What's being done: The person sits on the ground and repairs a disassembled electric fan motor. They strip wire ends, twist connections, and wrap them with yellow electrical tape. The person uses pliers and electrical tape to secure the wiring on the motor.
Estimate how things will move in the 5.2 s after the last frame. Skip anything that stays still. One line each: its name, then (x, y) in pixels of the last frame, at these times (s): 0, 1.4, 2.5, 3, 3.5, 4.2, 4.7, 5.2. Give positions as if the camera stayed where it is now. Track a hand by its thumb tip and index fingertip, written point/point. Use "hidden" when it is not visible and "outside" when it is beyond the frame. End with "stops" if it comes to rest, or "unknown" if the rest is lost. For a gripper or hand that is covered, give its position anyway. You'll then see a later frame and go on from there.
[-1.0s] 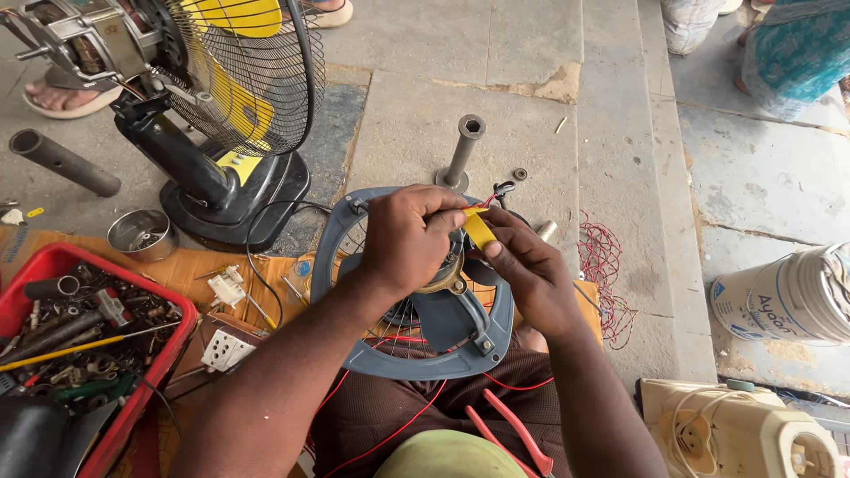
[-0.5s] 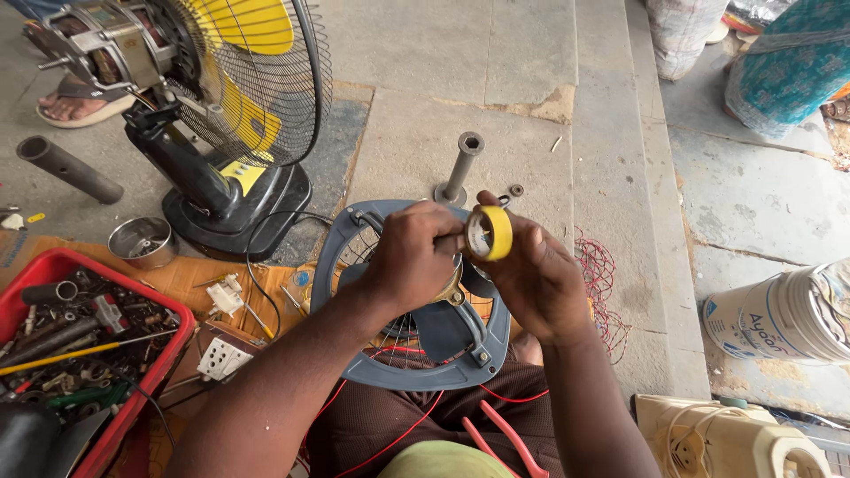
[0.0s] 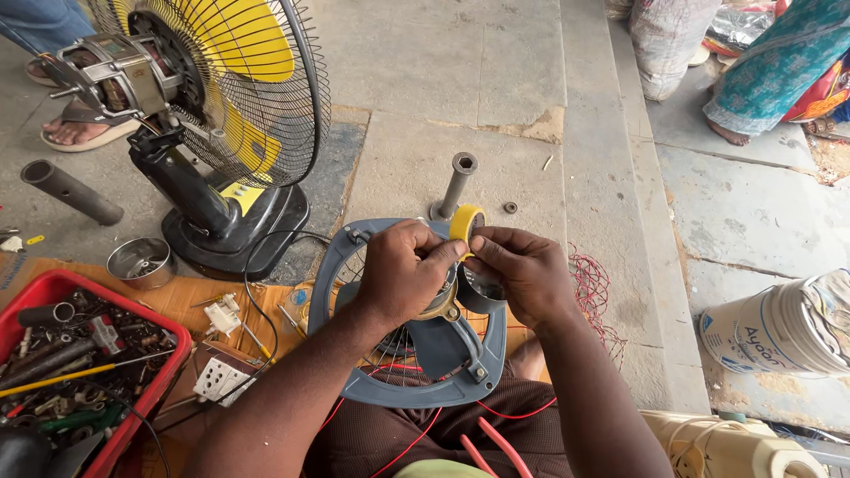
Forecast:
yellow electrical tape roll: (466, 228) (468, 264) (462, 275) (463, 269) (462, 263) (459, 265) (432, 225) (422, 242)
blue-grey fan housing with motor and wires: (409, 312) (414, 306) (408, 310) (406, 311) (405, 309) (409, 314) (438, 325) (459, 308)
left hand: (459, 248)/(441, 259) (463, 245)/(457, 244) (463, 245)/(456, 247) (461, 241)/(454, 246) (447, 245)/(450, 238) (443, 238)/(439, 221) (438, 250)/(411, 210) (397, 251)/(390, 227)
right hand: (484, 242)/(475, 236) (483, 252)/(484, 240) (490, 255)/(490, 238) (472, 293)/(477, 261) (465, 283)/(463, 242) (472, 281)/(462, 250) (451, 251)/(465, 222) (447, 253)/(454, 222)

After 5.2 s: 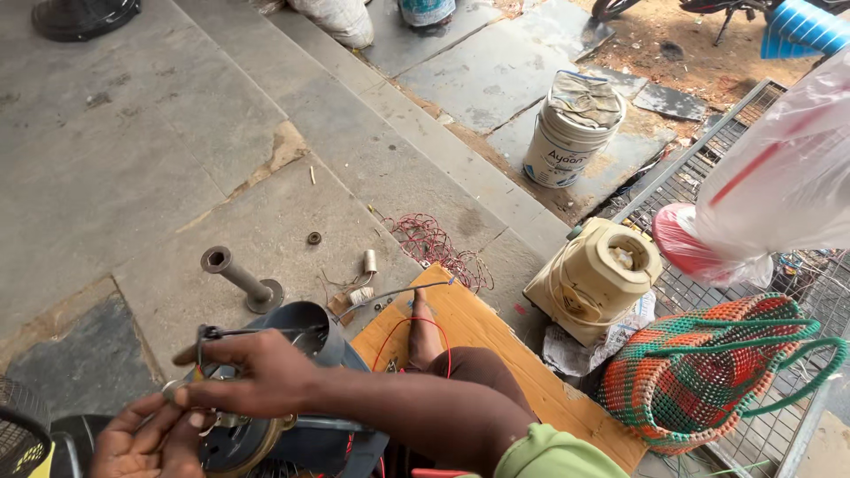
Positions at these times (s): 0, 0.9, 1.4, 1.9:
yellow electrical tape roll: (186, 394) (209, 396) (316, 396) (409, 396)
blue-grey fan housing with motor and wires: (282, 405) (272, 440) (271, 434) (276, 421)
left hand: (184, 415)/(157, 401) (195, 397)/(190, 388) (202, 388)/(195, 390) (185, 403)/(188, 397)
right hand: (195, 398)/(186, 359) (204, 415)/(203, 395) (231, 419)/(224, 403) (401, 390)/(389, 392)

